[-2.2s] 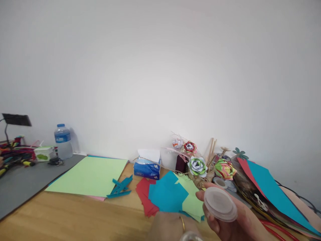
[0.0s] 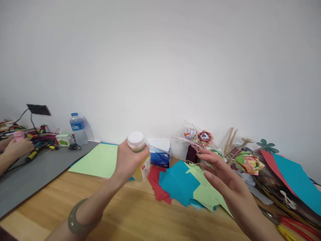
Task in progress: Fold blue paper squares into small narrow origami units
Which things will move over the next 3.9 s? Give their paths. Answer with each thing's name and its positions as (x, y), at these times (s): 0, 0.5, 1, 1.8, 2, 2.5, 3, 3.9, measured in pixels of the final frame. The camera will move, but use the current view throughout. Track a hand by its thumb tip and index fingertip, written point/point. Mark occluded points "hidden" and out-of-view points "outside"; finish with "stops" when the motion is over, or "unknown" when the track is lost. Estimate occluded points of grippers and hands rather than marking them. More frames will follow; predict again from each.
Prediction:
yellow drink bottle: (141, 165) (136, 149) (141, 146) (142, 142) stops
white bottle cap: (136, 139) (132, 130) (140, 128) stops
small blue paper square: hidden hidden hidden hidden hidden (180, 193) (181, 194) (184, 233)
left hand: (148, 147)/(144, 145) (138, 130)/(136, 129) (143, 130)/(141, 128) (171, 192)/(169, 192) (176, 196)/(174, 192) (175, 189)/(174, 190) (175, 187)/(175, 186) outside/(172, 233)

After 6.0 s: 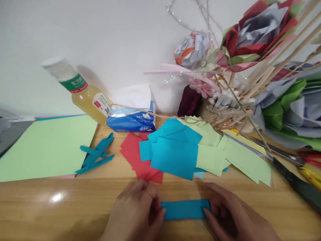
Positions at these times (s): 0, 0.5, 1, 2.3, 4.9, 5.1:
small blue paper square: (185, 210) (185, 210) (186, 210) (185, 213) (227, 225) (226, 221)
left hand: (154, 204)/(154, 208) (154, 202)/(154, 206) (157, 204)/(162, 211) (154, 237)/(165, 215) unknown

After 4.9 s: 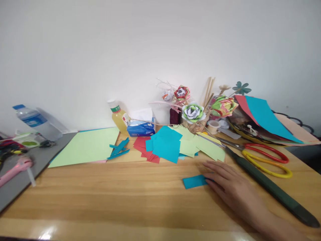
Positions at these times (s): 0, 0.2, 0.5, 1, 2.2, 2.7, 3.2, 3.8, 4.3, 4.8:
small blue paper square: (197, 181) (190, 170) (170, 167) (163, 174) (169, 166) (167, 165) (168, 165) (169, 166) (169, 167) (162, 185)
right hand: (209, 179)/(203, 176) (199, 176)/(197, 178) (178, 175)/(170, 170) (178, 178)/(168, 176) (166, 174)/(168, 179) (167, 171)/(169, 177) (167, 171)/(168, 176) (167, 171)/(168, 176) (173, 171)/(171, 175) (168, 184)/(162, 187)

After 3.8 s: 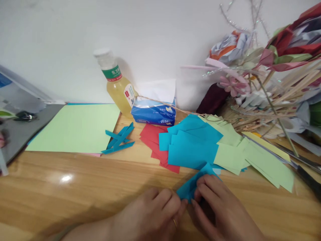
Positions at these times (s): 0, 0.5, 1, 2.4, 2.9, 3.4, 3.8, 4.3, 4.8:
small blue paper square: (196, 183) (197, 188) (188, 222) (200, 230) (200, 230) (201, 230) (199, 228) (201, 225) (200, 220)
left hand: (179, 218)/(184, 200) (175, 208)/(180, 202) (177, 197)/(179, 190) (181, 194)/(176, 194) (180, 196)/(176, 198) (181, 200)/(181, 199) (178, 202)/(181, 197) (179, 203)/(180, 196) (180, 199)/(182, 191)
right hand: (196, 197)/(197, 207) (211, 206)/(201, 205) (203, 234)/(189, 227) (197, 202)/(189, 196) (196, 203)/(189, 197) (195, 202)/(189, 196) (199, 200)/(184, 192) (210, 202)/(189, 195) (224, 222)/(205, 222)

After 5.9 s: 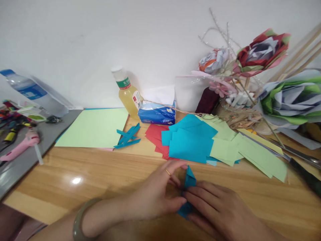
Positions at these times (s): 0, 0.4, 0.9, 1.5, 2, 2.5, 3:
small blue paper square: (189, 189) (186, 188) (192, 177) (191, 176) stops
left hand: (180, 200)/(189, 166) (178, 189)/(181, 155) (174, 187)/(177, 190) (175, 195)/(177, 196) (176, 201)/(182, 191) (179, 198)/(183, 190) (179, 199)/(182, 190)
right hand: (190, 212)/(184, 200) (208, 225)/(187, 220) (194, 193)/(189, 195) (193, 191)/(191, 196) (193, 186)/(193, 193) stops

